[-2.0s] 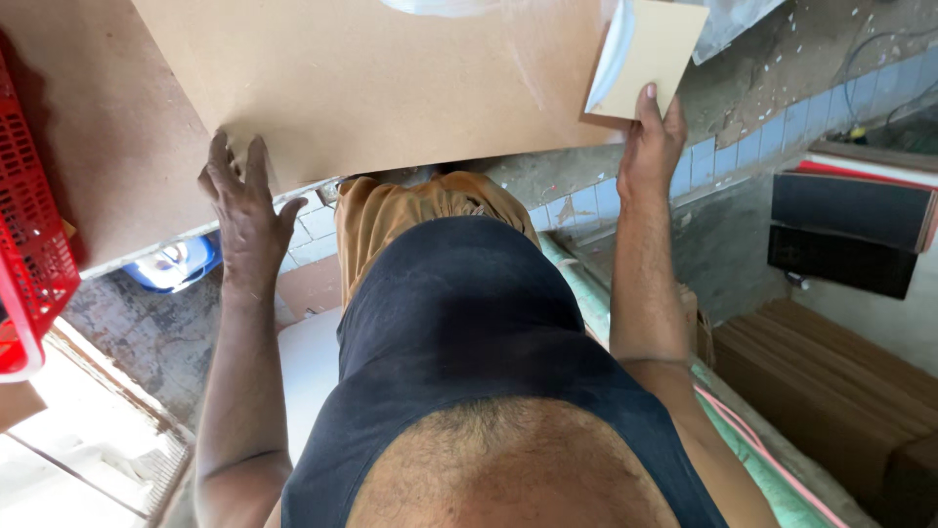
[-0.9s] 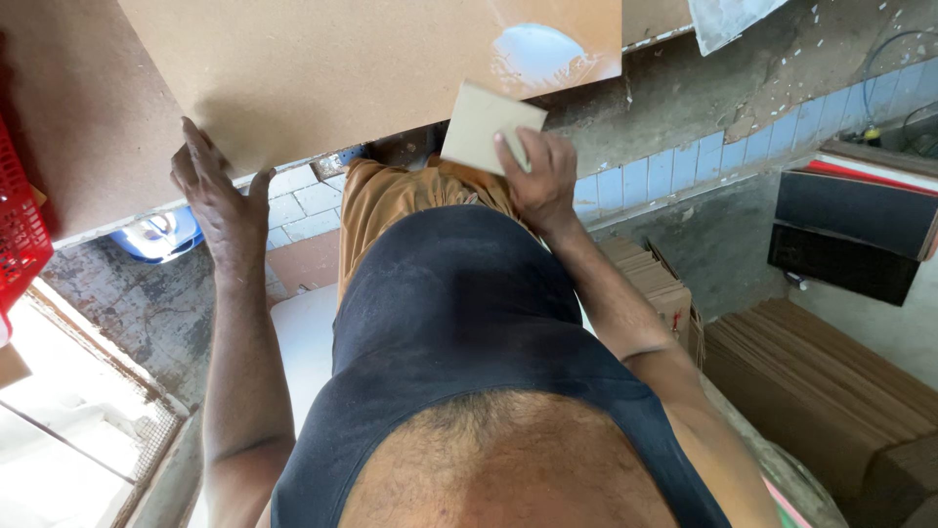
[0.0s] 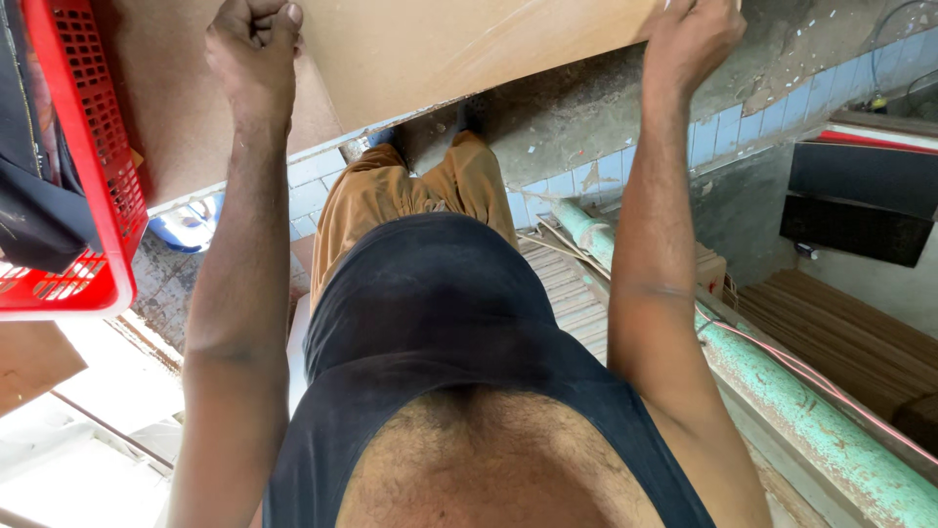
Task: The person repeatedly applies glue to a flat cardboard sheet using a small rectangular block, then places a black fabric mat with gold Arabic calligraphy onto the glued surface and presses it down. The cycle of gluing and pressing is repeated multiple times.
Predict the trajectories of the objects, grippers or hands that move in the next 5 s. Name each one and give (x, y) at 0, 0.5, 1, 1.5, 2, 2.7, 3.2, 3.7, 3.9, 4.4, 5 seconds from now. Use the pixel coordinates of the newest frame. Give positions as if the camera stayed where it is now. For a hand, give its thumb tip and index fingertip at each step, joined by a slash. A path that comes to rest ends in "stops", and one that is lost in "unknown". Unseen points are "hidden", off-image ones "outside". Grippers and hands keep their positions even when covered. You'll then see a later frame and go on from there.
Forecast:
small rectangular glue spreader card: (511, 48) (442, 29) (399, 60) (354, 91) (360, 162) (526, 20) (453, 64) outside (335, 128) (652, 32) outside
brown cardboard sheet: (476, 32) (500, 27) (503, 26) (513, 21) (491, 29) (445, 5) outside outside outside outside outside
left hand: (291, 8)/(287, 15) (285, 17)/(278, 18) (283, 21)/(281, 25) (291, 29)/(293, 47) (289, 14)/(282, 17) outside outside outside outside outside (213, 112)/(200, 109)

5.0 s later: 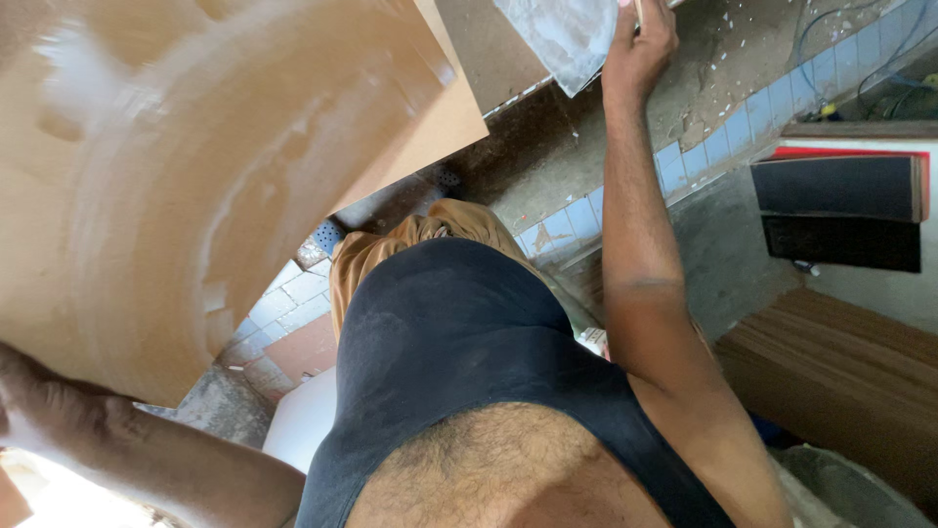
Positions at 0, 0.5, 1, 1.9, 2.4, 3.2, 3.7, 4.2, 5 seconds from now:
small rectangular glue spreader card: (636, 12) (539, 35) (554, 128) (445, 142) (326, 183) (556, 174) (488, 101) (489, 86) (407, 157)
brown cardboard sheet: (198, 154) (235, 170) (308, 153) (354, 153) (361, 160) (337, 175) (302, 150) (295, 152) (315, 165)
left hand: (7, 334)/(7, 326) (309, 270)/(302, 261) (332, 273)/(334, 275) (290, 189)/(265, 158) (262, 184)/(268, 165) (278, 272)/(175, 229) (221, 296)/(153, 272) (216, 291)/(137, 272) (223, 290)/(151, 275)
right hand: (630, 5)/outside (557, 45)/(560, 36) (567, 154)/(555, 144) (461, 182)/(455, 164) (353, 217)/(348, 199) (556, 212)/(560, 185) (505, 126)/(503, 109) (501, 119)/(498, 118) (443, 162)/(434, 158)

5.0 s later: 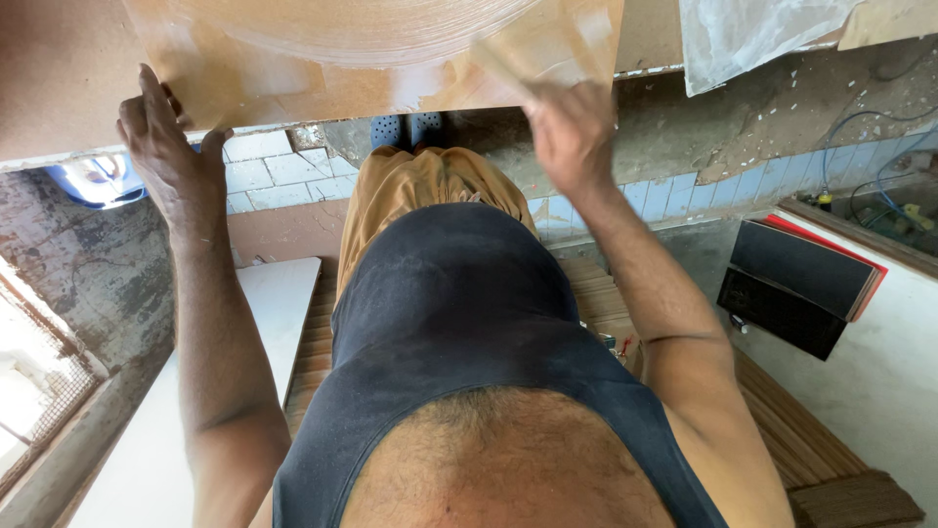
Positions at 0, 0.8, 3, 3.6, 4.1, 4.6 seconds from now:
small rectangular glue spreader card: (503, 70) (404, 113) (747, 43) stops
brown cardboard sheet: (381, 37) (370, 21) outside stops
left hand: (224, 135)/(148, 80) (214, 130)/(132, 69) unknown
right hand: (541, 93)/(533, 85) (443, 136)/(436, 128) (573, 165)/(595, 162) (526, 182)/(533, 185) (503, 170)/(510, 171) (500, 173)/(506, 176)

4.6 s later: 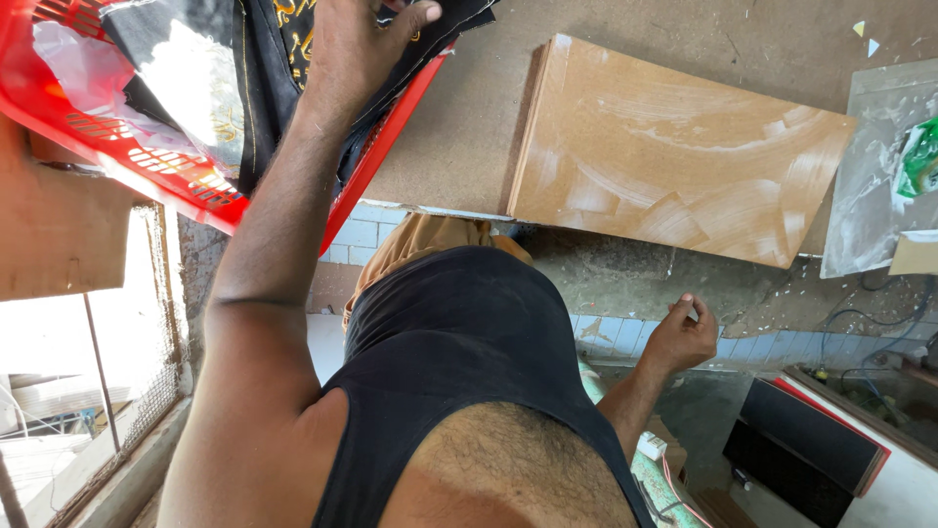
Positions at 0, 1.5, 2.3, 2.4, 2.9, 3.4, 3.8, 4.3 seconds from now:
black fabric mat with gold calligraphy: (344, 41) hidden (428, 140) (418, 139) (505, 162) (555, 247) (606, 296) (650, 343)
right hand: (689, 295)/(690, 298) (660, 234)/(663, 226) (571, 137)/(575, 121) (600, 143)/(610, 116) (731, 219)/(741, 188) (796, 420)/(832, 379) (830, 355)/(828, 346) (809, 353)/(807, 355)

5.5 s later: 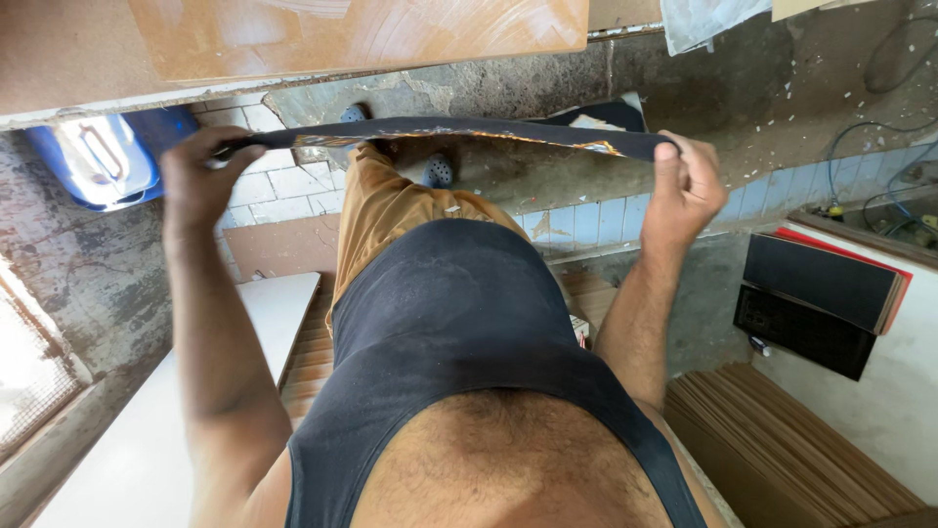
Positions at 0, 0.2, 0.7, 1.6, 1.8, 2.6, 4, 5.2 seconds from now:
black fabric mat with gold calligraphy: (454, 132) (406, 112) outside outside outside outside outside outside
left hand: (261, 150)/(251, 136) (160, 128)/(151, 118) outside outside outside outside outside outside
right hand: (665, 144)/(667, 134) (631, 110)/(639, 102) outside outside outside outside outside outside

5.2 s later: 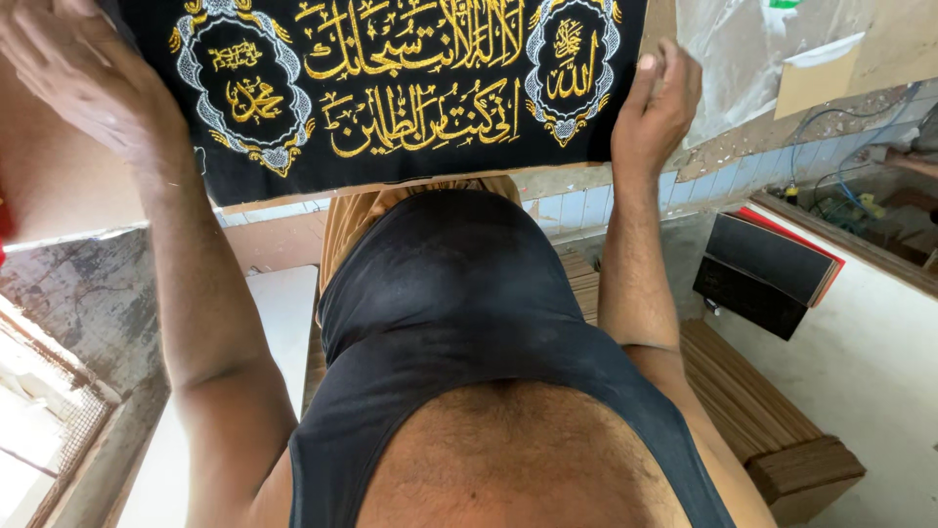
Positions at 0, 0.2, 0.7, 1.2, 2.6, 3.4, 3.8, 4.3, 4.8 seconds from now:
black fabric mat with gold calligraphy: (418, 70) (421, 53) (432, 49) (415, 47) (422, 37) (424, 32) (436, 31) (466, 27) (443, 30)
left hand: (87, 19)/outside (253, 43)/outside (308, 56)/outside (275, 197)/(253, 148) (298, 52)/outside (301, 31)/outside (307, 44)/outside (288, 35)/outside (293, 30)/outside
right hand: (644, 61)/(660, 42) (573, 27)/outside (550, 12)/outside (541, 13)/outside (546, 5)/outside (552, 3)/outside outside (321, 124)/outside (529, 2)/outside

